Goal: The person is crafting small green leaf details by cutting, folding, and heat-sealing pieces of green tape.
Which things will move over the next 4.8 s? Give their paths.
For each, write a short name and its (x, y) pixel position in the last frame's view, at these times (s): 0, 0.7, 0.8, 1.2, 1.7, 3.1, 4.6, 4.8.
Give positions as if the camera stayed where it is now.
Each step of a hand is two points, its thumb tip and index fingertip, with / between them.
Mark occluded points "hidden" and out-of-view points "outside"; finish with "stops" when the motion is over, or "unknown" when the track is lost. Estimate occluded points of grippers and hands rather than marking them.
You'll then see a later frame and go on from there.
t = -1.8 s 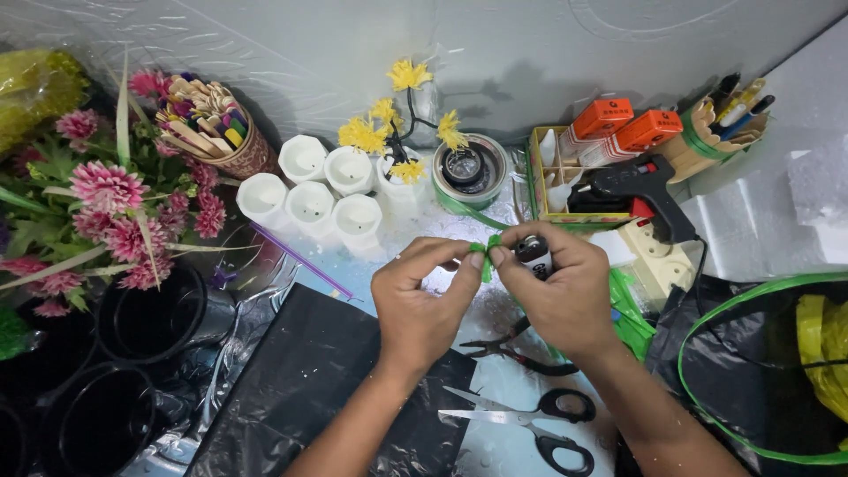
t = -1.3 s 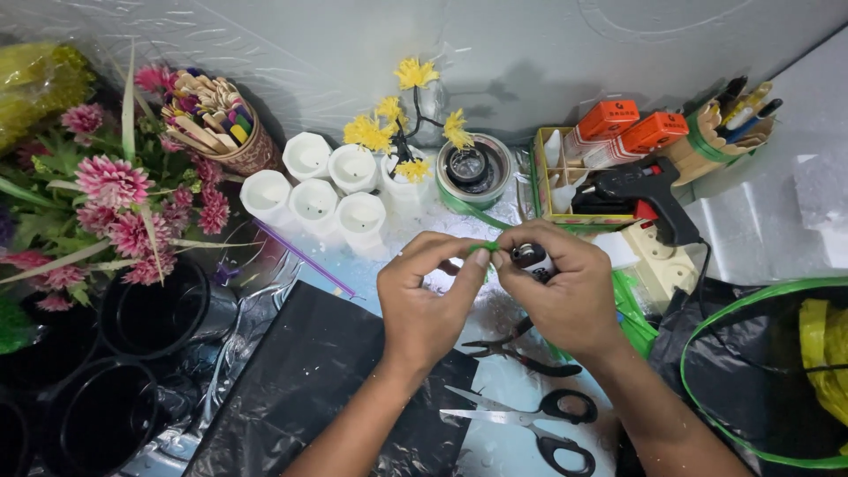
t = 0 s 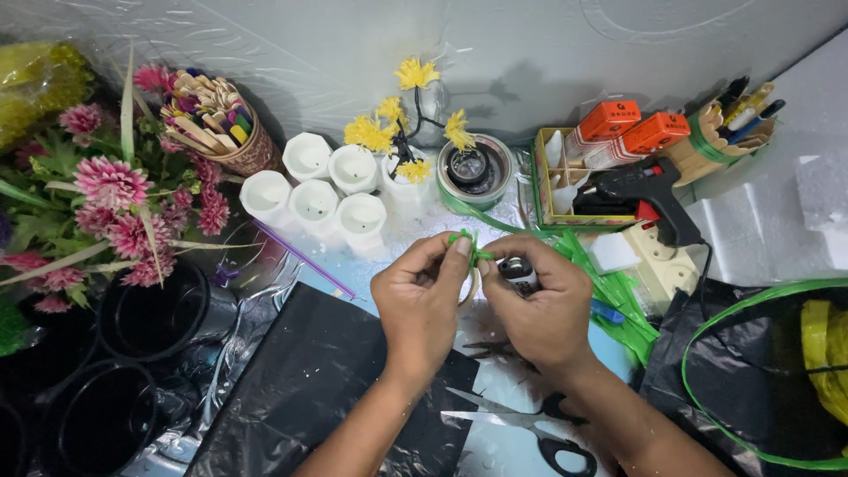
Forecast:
small green fringed leaf piece: (470, 249) (482, 243) (476, 243) (468, 238) (483, 243) (486, 236) (495, 250) (496, 249)
black and white lighter: (519, 274) (538, 258) (534, 261) (530, 262) (531, 258) (541, 258) (556, 249) (569, 242)
left hand: (463, 244)/(469, 244) (477, 244)/(476, 235) (469, 243)/(469, 237) (461, 237)/(459, 230) (477, 245)/(475, 235) (479, 251)/(480, 249) (486, 258)/(496, 263) (488, 256)/(491, 260)
right hand: (486, 260)/(481, 256) (500, 243)/(496, 240) (493, 249)/(490, 247) (489, 258)/(486, 254) (498, 247)/(489, 230) (491, 260)/(496, 243) (516, 252)/(511, 255) (524, 243)/(520, 246)

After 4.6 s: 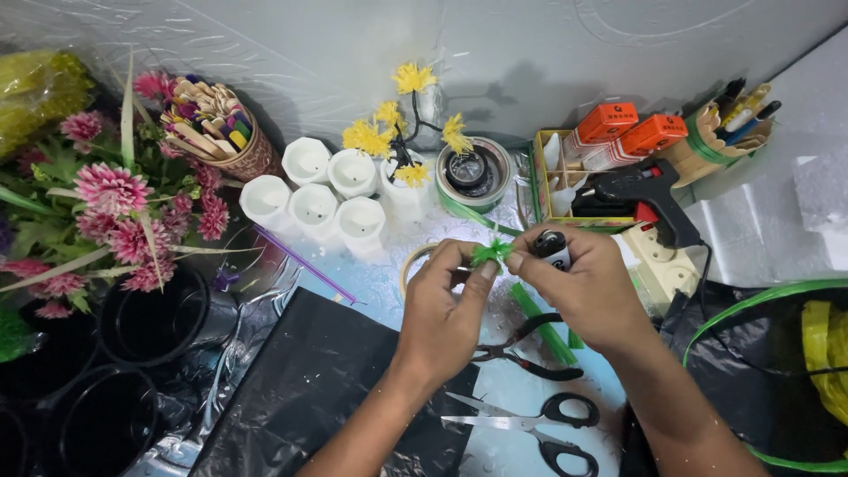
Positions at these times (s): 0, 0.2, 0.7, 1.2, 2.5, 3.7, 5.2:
black and white lighter: (554, 252) (566, 244) (549, 255) (541, 260) (557, 245) (562, 245) (575, 263)
left hand: (483, 261)/(494, 266) (486, 259)/(489, 263) (496, 264)/(481, 241) (477, 253)/(478, 248) (487, 268)/(482, 254) (474, 262)/(496, 253) (454, 245)/(473, 245)
right hand: (514, 255)/(509, 258) (522, 246)/(518, 249) (503, 250)/(500, 263) (489, 271)/(494, 271) (513, 242)/(511, 247) (523, 254)/(513, 250) (580, 216)/(550, 253)

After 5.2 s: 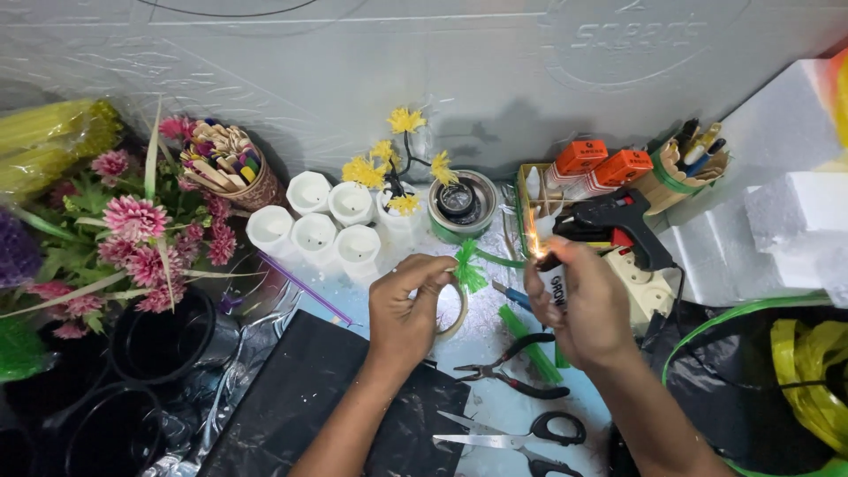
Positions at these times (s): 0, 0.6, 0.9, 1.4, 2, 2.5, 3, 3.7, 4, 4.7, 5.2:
black and white lighter: (554, 284) (541, 289) (507, 310) (520, 295) (519, 300) (507, 309) (508, 310) (532, 290) (507, 306) (548, 281) (516, 315)
left hand: (443, 268)/(460, 267) (436, 264)/(453, 258) (438, 264)/(459, 261) (446, 267)/(461, 263) (449, 267)/(462, 264) (448, 265)/(459, 256) (449, 267)/(456, 256) (451, 268)/(456, 259) (449, 266)/(457, 257) (446, 267)/(455, 253) (426, 266)/(443, 248)
right hand: (557, 240)/(532, 275) (539, 245)/(522, 285) (493, 272)/(483, 307) (508, 258)/(496, 298) (508, 262)/(499, 308) (495, 272)/(485, 309) (496, 267)/(486, 311) (530, 246)/(516, 288) (491, 270)/(483, 303) (537, 233)/(521, 287) (493, 265)/(499, 290)

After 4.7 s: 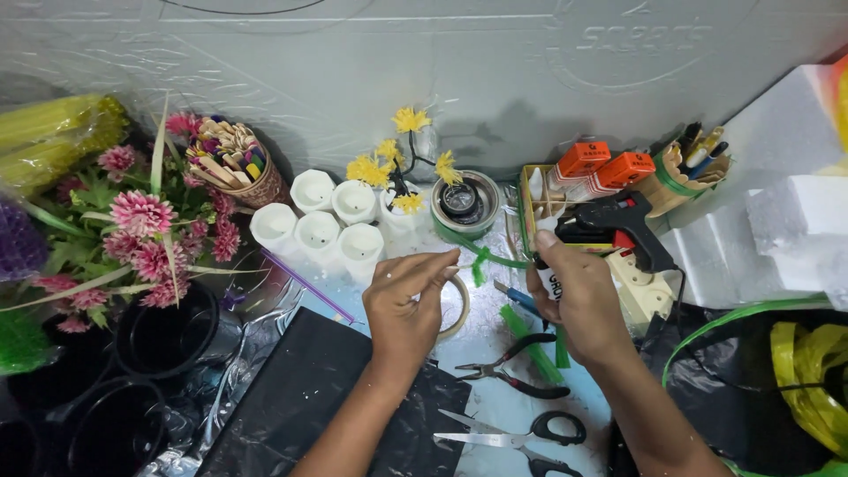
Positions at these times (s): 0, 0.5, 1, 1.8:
black and white lighter: (551, 281) (519, 314) (491, 343) (491, 343)
left hand: (449, 266)/(459, 251) (430, 264)/(447, 247) (475, 280)/(467, 264) (463, 273)/(461, 260)
right hand: (540, 233)/(524, 287) (496, 265)/(502, 290) (470, 286)/(474, 265) (485, 275)/(487, 278)

